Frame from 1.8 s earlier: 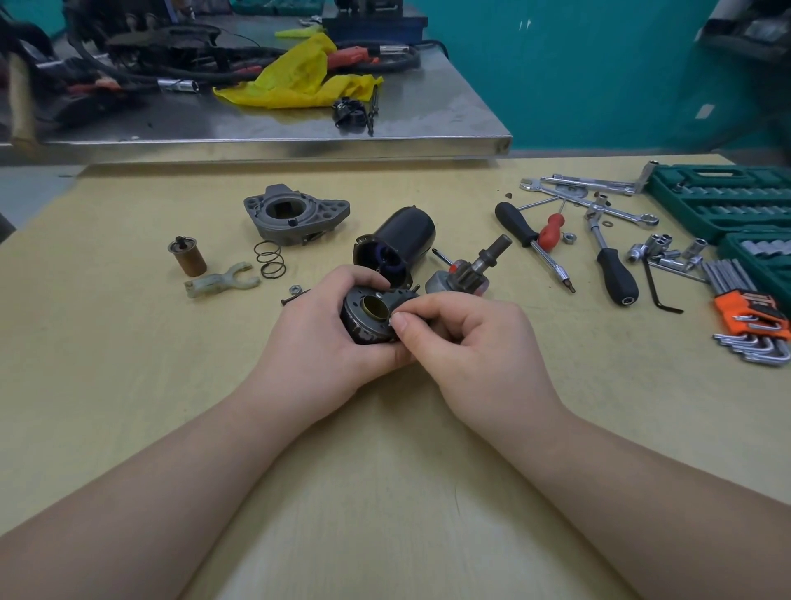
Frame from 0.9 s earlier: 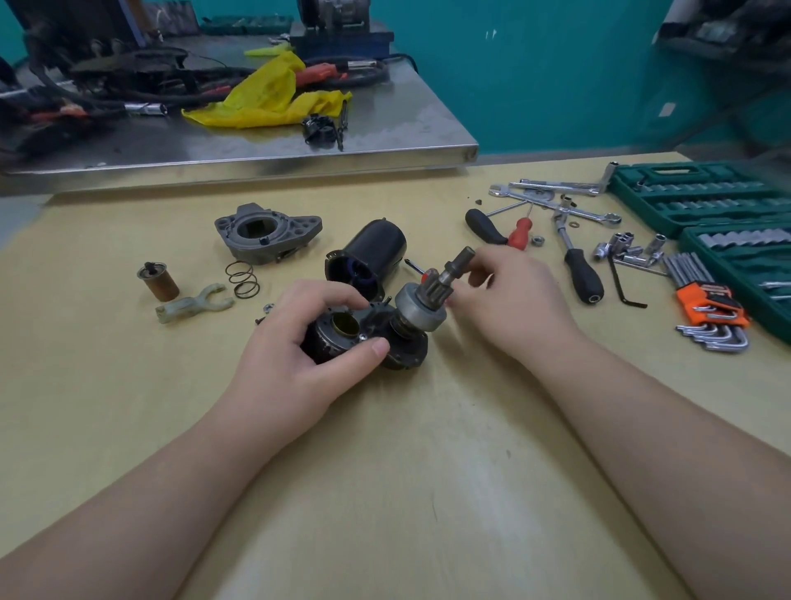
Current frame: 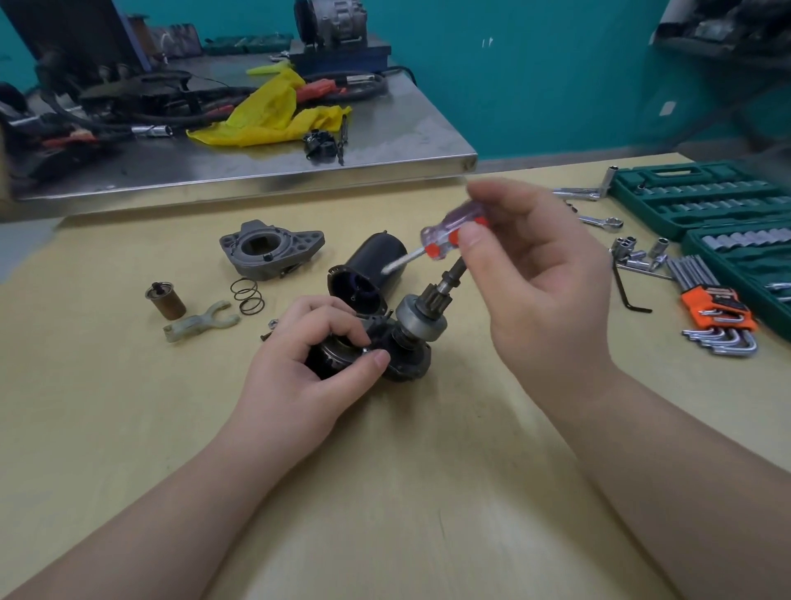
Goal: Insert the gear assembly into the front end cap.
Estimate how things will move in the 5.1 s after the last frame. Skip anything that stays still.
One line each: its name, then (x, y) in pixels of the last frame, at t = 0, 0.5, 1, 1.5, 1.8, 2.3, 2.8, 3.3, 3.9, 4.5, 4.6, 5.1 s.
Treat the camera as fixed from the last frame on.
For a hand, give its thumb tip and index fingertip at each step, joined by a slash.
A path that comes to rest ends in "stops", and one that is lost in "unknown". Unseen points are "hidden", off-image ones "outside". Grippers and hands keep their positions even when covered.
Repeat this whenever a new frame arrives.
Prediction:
small clear and red screwdriver: (442, 235) (409, 302) (406, 303) (408, 302) (408, 302) (406, 301) (401, 300) stops
left hand: (382, 358)/(364, 352) (384, 363)/(366, 353) (384, 360)/(366, 354) (384, 358)/(366, 349) (384, 358)/(366, 351) (386, 359)/(365, 353) (379, 359)/(364, 352) (387, 362)/(358, 317) (399, 375)/(365, 318) stops
right hand: (474, 230)/(474, 195) (430, 284)/(416, 252) (428, 287)/(411, 258) (432, 284)/(418, 252) (432, 286)/(418, 252) (428, 287)/(417, 252) (409, 291)/(405, 262) (411, 287)/(407, 254) (425, 279)/(409, 251) (423, 280)/(410, 255) (414, 281)/(405, 259) (420, 276)/(406, 255)

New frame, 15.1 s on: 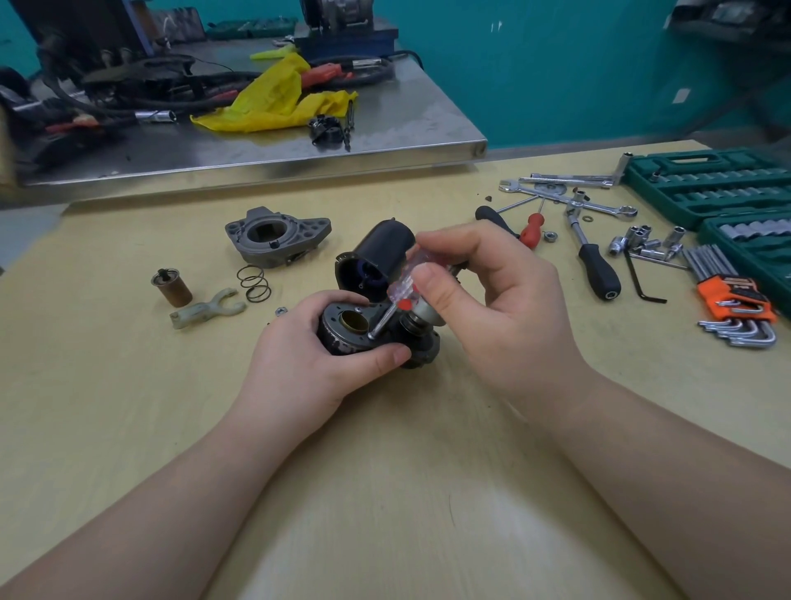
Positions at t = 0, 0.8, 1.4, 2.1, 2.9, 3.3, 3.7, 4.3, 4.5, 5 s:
small clear and red screwdriver: (407, 285) (405, 282) (406, 283) (405, 280) (406, 286) (405, 285) (406, 286) (405, 287) (407, 287) (493, 209)
left hand: (408, 357)/(373, 307) (406, 357)/(372, 305) (414, 359)/(373, 305) (409, 354)/(372, 303) (414, 357)/(372, 305) (414, 359)/(373, 305) (413, 359)/(373, 305) (416, 359)/(372, 308) (413, 358)/(373, 312) (391, 336)/(375, 309)
right hand: (426, 267)/(420, 243) (429, 268)/(419, 243) (420, 262)/(418, 244) (425, 267)/(421, 247) (412, 263)/(416, 246) (416, 264)/(415, 251) (415, 267)/(417, 253) (417, 269)/(415, 259) (424, 270)/(423, 257) (521, 209)/(525, 179)

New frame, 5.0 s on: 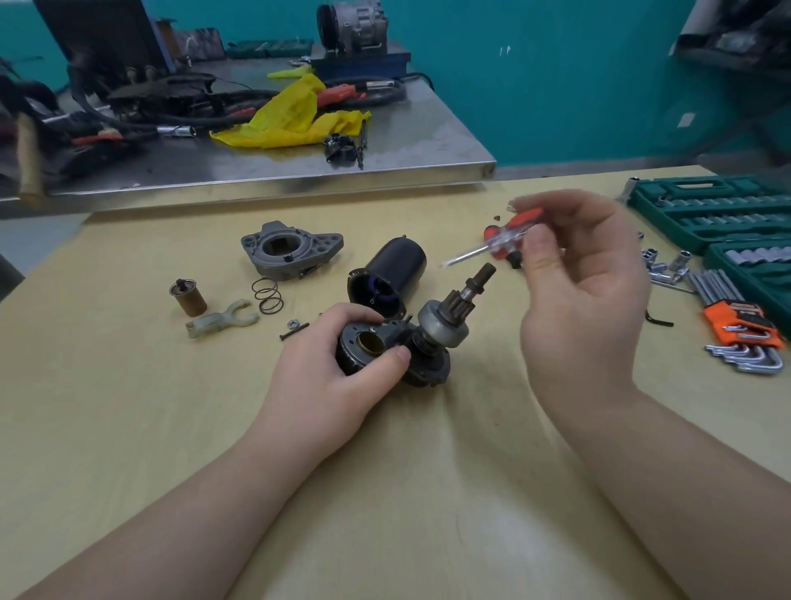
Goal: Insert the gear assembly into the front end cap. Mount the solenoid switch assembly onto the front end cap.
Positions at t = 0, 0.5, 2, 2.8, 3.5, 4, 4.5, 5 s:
gear shaft and solenoid assembly: (408, 344) (403, 344) (351, 335) (403, 373) (414, 379) (413, 384) (406, 374) (406, 374)
small clear and red screwdriver: (507, 235) (491, 273) hidden (440, 292) (440, 292) (440, 292) hidden hidden
gray cast metal front end cap: (290, 251) (290, 251) (290, 251) (290, 251) (290, 251) (290, 251) (290, 251) (266, 248)
left hand: (403, 352)/(387, 326) (424, 387)/(385, 327) (354, 342)/(367, 319) (421, 384)/(391, 371) (401, 357)/(372, 384) (349, 313)/(347, 334) (200, 285)/(161, 264) (197, 293)/(176, 266)
right hand: (532, 233)/(537, 206) (490, 274)/(488, 262) (425, 289)/(401, 262) (416, 310)/(432, 290) (420, 311)/(457, 280) (421, 312)/(443, 291) (332, 251)/(345, 247) (317, 249)/(293, 230)

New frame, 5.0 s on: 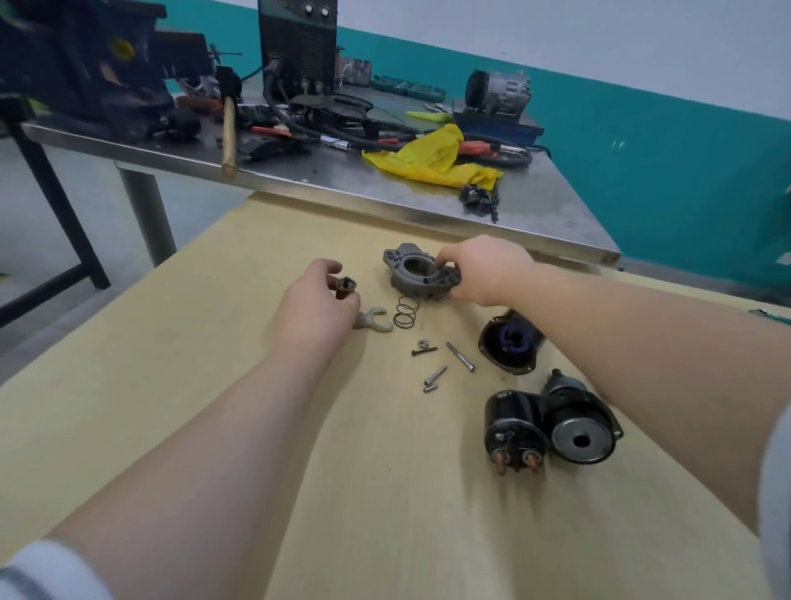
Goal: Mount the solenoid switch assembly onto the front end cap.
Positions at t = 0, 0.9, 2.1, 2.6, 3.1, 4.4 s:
copper-colored solenoid plunger: (344, 289) (346, 289) (387, 268) (341, 249) (354, 245) (518, 368)
black coil spring: (405, 312) (405, 315) (392, 268) (345, 252) hidden (540, 368)
off-white plastic fork lever: (370, 320) (370, 320) (370, 320) (370, 320) (390, 297) (577, 382)
gray cast metal front end cap: (420, 271) (403, 255) stops
left hand: (348, 289)/(337, 261) (346, 295)/(345, 271) (396, 272)/(384, 246) (345, 250)/(326, 231) (361, 256)/(336, 232) (529, 377)/(529, 351)
right hand: (453, 283)/(434, 259) (390, 306)/(394, 301) (408, 264)/(390, 265) (377, 304)/(370, 283) (385, 296)/(391, 292) (568, 385)/(561, 363)

